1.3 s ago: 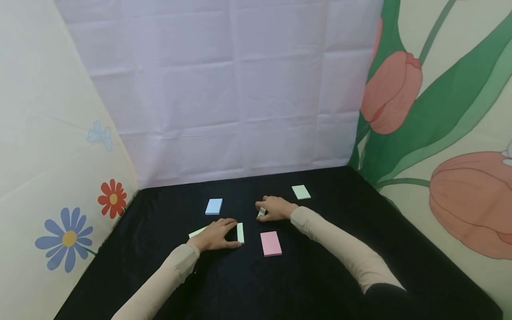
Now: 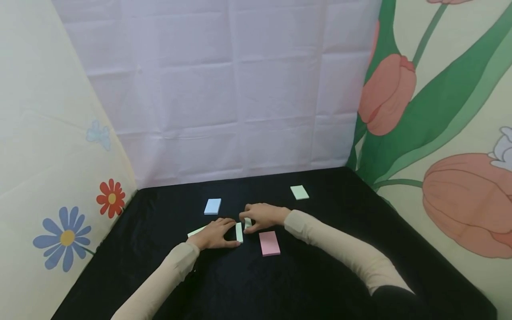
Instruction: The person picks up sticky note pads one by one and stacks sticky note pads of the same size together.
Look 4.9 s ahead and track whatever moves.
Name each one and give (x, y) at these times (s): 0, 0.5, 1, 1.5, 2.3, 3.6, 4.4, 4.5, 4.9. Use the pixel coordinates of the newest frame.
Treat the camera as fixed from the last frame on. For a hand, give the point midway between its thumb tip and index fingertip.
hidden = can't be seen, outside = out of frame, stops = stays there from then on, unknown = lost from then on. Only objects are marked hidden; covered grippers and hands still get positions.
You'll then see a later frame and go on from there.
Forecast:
narrow light green sticky note pad: (248, 224) (244, 229) (241, 231) (240, 231) (240, 231) hidden (238, 231) stops

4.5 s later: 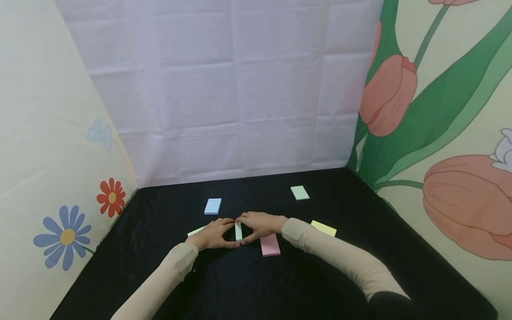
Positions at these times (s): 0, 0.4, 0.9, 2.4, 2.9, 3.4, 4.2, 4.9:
left hand: (248, 234) (248, 233) (247, 234) (239, 225) (235, 229) (234, 225) (228, 220) (226, 215)
right hand: (248, 233) (248, 233) (247, 232) (253, 229) (256, 234) (262, 237) (270, 243) (274, 247)

